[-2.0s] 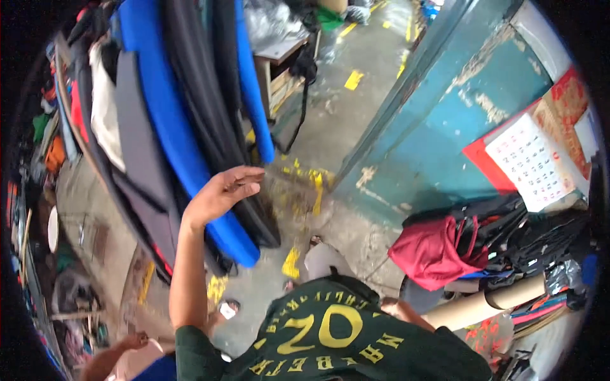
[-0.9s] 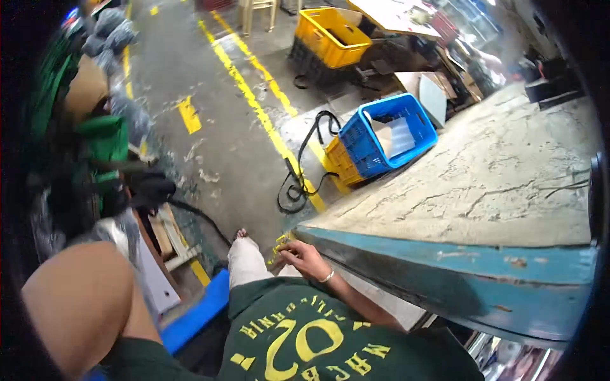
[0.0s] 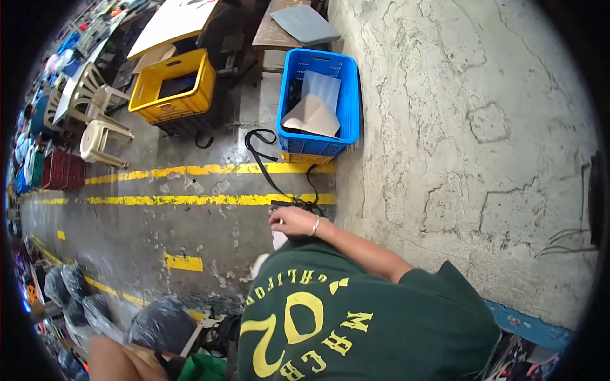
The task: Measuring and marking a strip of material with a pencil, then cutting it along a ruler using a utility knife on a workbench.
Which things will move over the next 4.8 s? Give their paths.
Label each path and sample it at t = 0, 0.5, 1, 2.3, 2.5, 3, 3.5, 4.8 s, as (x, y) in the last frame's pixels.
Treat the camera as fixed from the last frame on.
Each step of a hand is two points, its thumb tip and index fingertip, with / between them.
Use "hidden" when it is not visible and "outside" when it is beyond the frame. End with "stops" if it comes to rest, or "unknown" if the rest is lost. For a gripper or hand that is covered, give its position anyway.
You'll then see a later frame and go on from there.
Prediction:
large creased brown paper sheet: (313, 116) (313, 116) (317, 120) (256, 63) (249, 61) (239, 74) (228, 100) (209, 90)
left hand: (86, 332)/(83, 317) (203, 83)/(212, 82) (309, 127)/(307, 118) (227, 70)/(228, 69) (214, 64)/(216, 64) (208, 76)/(209, 74) (188, 99)/(193, 97) (204, 108)/(202, 112)
right hand: (277, 229)/(276, 225) (293, 190)/(294, 190) (311, 160)/(313, 159) (305, 65)/(311, 63) (299, 51)/(304, 49) (287, 50)/(289, 50) (269, 72)/(268, 73) (251, 85)/(250, 86)

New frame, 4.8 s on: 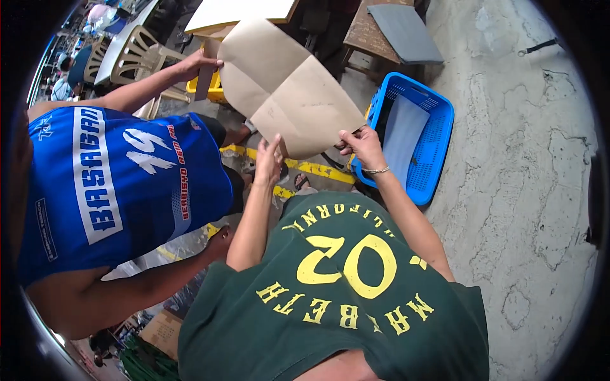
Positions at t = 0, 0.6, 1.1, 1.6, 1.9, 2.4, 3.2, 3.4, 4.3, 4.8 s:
large creased brown paper sheet: (286, 92) (230, 91) (230, 91) (230, 91) (230, 91) (230, 91) hidden hidden hidden hidden
left hand: (280, 135)/(277, 134) (299, 177)/(304, 172) (321, 206)/(321, 203) (317, 200)/(319, 197) (306, 213)/(306, 213) (307, 229)/(303, 226) (356, 262)/(352, 255) unknown
right hand: (342, 132)/(341, 130) (352, 160)/(343, 157) (354, 220)/(350, 205) (348, 229)/(350, 213) (346, 250)/(350, 242) (351, 279)/(359, 270) (405, 351)/(403, 349) (424, 329)/(420, 326) (444, 298)/(442, 296) (446, 300)/(444, 301)

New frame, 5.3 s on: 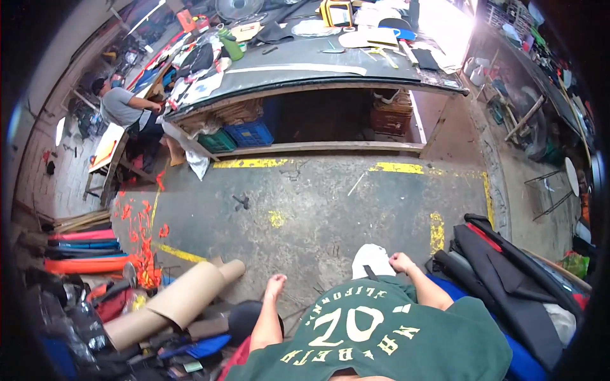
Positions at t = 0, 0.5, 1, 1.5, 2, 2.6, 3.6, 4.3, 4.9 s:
long tan paper strip: (297, 68) (297, 68) (297, 68) (287, 72) (283, 64) (320, 77) (332, 79) stops
long metal ruler: hidden (278, 59) (267, 71) (291, 71) stops
left hand: (289, 276)/(289, 276) (258, 170)/(266, 171) (234, 79)/(242, 86) (239, 75)/(241, 80) (224, 65)/(221, 66) (315, 78)/(318, 74) (287, 81)/(294, 76) stops
right hand: (392, 262)/(392, 264) (309, 106)/(310, 105) (300, 73)/(307, 69) (310, 83)/(319, 73) (303, 80)/(305, 73) (330, 77)/(333, 79) (379, 89)/(387, 91) stops

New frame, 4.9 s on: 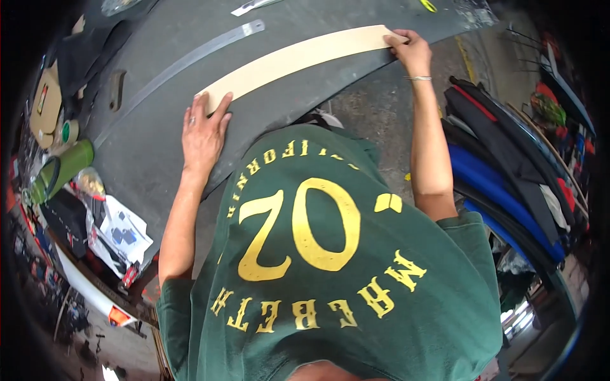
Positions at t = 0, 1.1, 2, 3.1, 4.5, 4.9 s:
silver utility knife: (255, 5) (255, 5) hidden (255, 5) (220, 112) (223, 110)
left hand: (231, 116)/(232, 94) (256, 105)/(246, 88) (216, 109)/(216, 102) (216, 95)/(211, 80) stops
right hand: (388, 36)/(395, 33) (228, 96)/(222, 89) (239, 111)/(221, 95) outside (241, 104)/(242, 97) (248, 102)/(245, 96)

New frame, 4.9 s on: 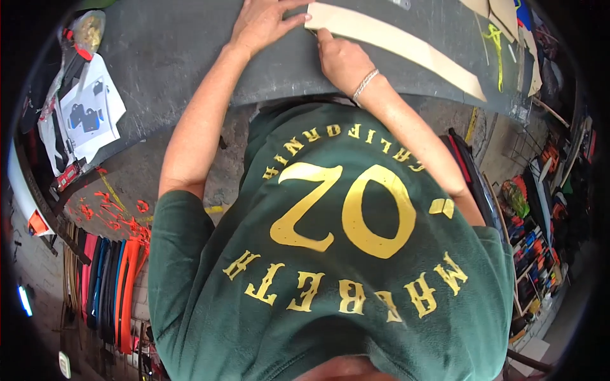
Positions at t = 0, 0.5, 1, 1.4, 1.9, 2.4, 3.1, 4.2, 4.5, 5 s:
long tan paper strip: (400, 42) (433, 49) (418, 28) (421, 32) (418, 32) (422, 30) (431, 29) (282, 9) (281, 9) (285, 17)
long metal ruler: (400, 3) (400, 3) (400, 3) (400, 3) (400, 3) (400, 3) (400, 3) outside outside (267, 1)
silver utility knife: (318, 36) (406, 57) (422, 59) (340, 33) (335, 32) (335, 30) (477, 62) (489, 93) stops
left hand: (307, 21)/(314, 1) (335, 12)/(332, 3) (321, 25)/(330, 18) (326, 23)/(330, 14) (326, 23)/(329, 14) (328, 22)/(332, 13) (399, 43)/(408, 3) (156, 16)/(155, 18) (151, 40)/(155, 44) (140, 39)/(146, 40)
right hand: (330, 47)/(328, 40) (408, 23)/(405, 20) (411, 55)/(418, 56) (346, 41)/(346, 33) (344, 40)/(342, 32) (342, 38)/(344, 34) (470, 61)/(483, 61) outside outside (374, 25)/(392, 20)

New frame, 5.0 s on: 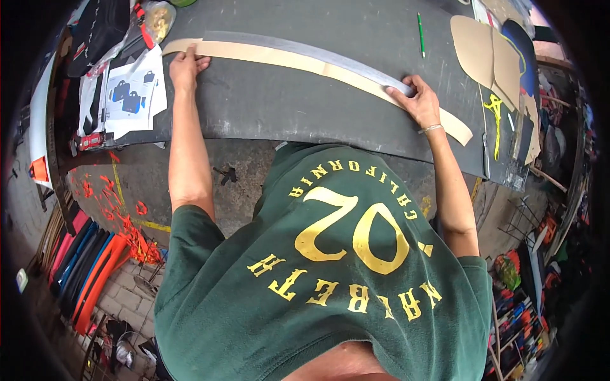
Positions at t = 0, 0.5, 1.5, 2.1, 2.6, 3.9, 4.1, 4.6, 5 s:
long tan paper strip: (322, 69) (323, 79) (374, 89) (425, 111) stops
long metal ruler: (313, 51) (316, 65) (248, 42) stops
rounded cardboard pattern piece: (473, 50) (473, 50) (473, 50) (473, 50) (412, 20) (345, 70) (340, 67) stops
left hand: (196, 46)/(200, 49) (189, 48)/(171, 56) (236, 53)/(194, 49) (376, 68)/(362, 57) (405, 40)/(404, 38) (328, 76)/(340, 62) (321, 75)/(329, 60) stops
right hand: (393, 89)/(408, 86) (396, 101)/(411, 89) (462, 132)/(470, 139) (478, 68)/(473, 61) (457, 75)/(452, 63) (381, 66)/(394, 69) (374, 74)/(385, 74) (374, 75)/(390, 79) (375, 76)/(392, 81)

